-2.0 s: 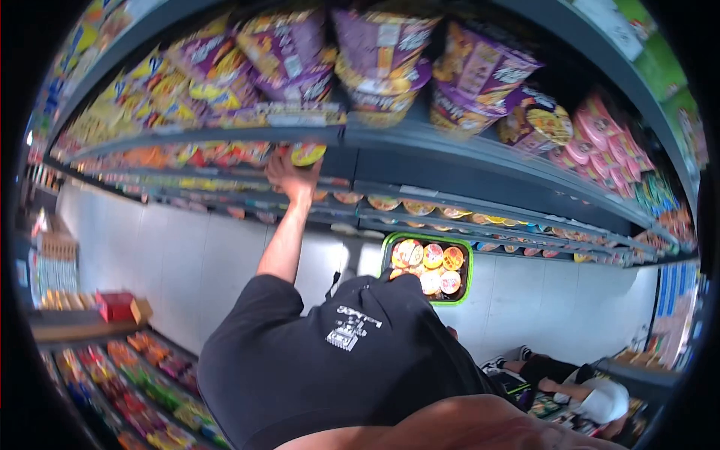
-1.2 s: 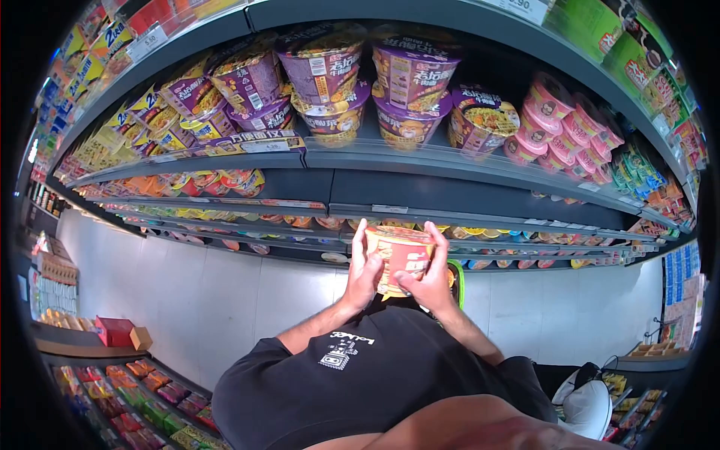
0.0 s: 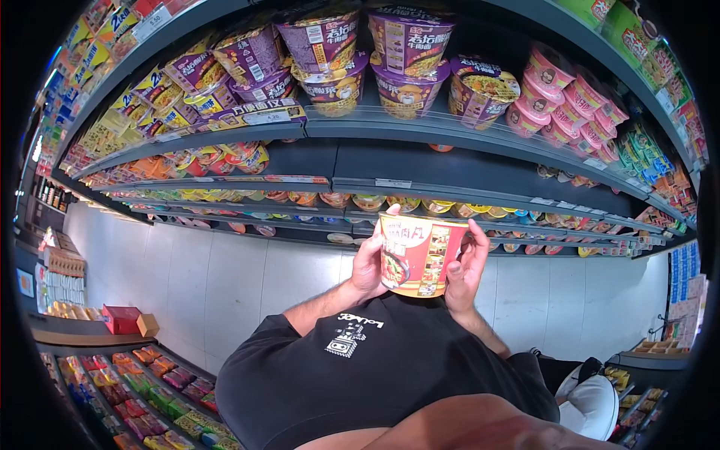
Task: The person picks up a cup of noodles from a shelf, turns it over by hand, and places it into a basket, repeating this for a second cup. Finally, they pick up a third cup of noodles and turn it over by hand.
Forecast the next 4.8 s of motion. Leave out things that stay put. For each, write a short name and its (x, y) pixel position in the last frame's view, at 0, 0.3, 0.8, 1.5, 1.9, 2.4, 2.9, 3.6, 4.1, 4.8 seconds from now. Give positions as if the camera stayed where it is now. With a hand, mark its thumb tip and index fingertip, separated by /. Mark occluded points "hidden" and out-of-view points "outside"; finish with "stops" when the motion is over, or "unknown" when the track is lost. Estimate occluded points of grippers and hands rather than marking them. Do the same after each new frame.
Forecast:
left hand: (379, 234)/(403, 210) (374, 240)/(408, 216) (371, 241)/(400, 216) (378, 250)/(402, 221) (373, 243)/(399, 217) (379, 249)/(400, 217) (382, 239)/(400, 218) (377, 245)/(393, 212) (379, 246)/(392, 207) (384, 240)/(420, 232)
right hand: (452, 268)/(470, 222) (452, 267)/(464, 224) (455, 281)/(465, 235) (452, 276)/(469, 235) (449, 272)/(465, 231) (458, 275)/(469, 235) (456, 276)/(470, 233) (453, 281)/(458, 237) (457, 280)/(460, 238) (471, 274)/(474, 242)

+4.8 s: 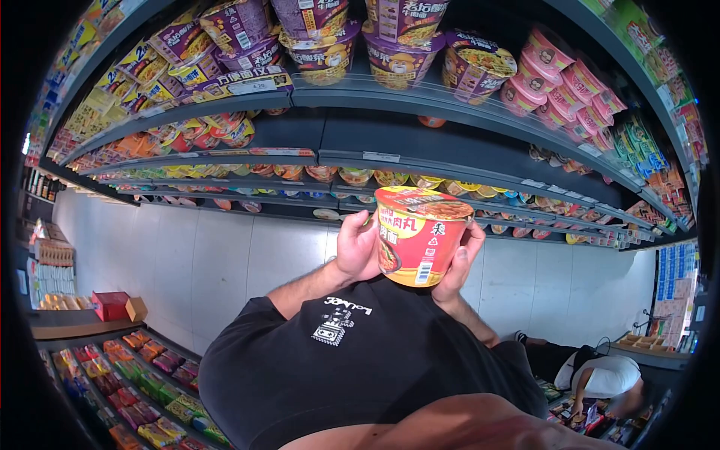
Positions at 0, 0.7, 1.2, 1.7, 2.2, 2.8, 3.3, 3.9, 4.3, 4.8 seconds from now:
red instant noodle cup: (419, 237) (415, 245) (407, 244) (396, 245) (394, 239) (392, 230) (404, 223) (403, 227) (415, 214) (411, 222)
left hand: (371, 212)/(409, 204) (361, 227)/(401, 219) (357, 234)/(399, 219) (347, 224)/(391, 203) (349, 226)/(382, 196) (346, 222)/(376, 188) (360, 220)/(376, 177) (371, 240)/(362, 177) (384, 233)/(366, 174) (380, 232)/(376, 183)
right hand: (462, 251)/(465, 217) (459, 254)/(461, 228) (451, 248)/(451, 234) (441, 254)/(438, 227) (447, 244)/(444, 226) (437, 229)/(429, 209) (457, 230)/(446, 207) (445, 235)/(427, 208) (446, 238)/(436, 209) (428, 244)/(453, 213)

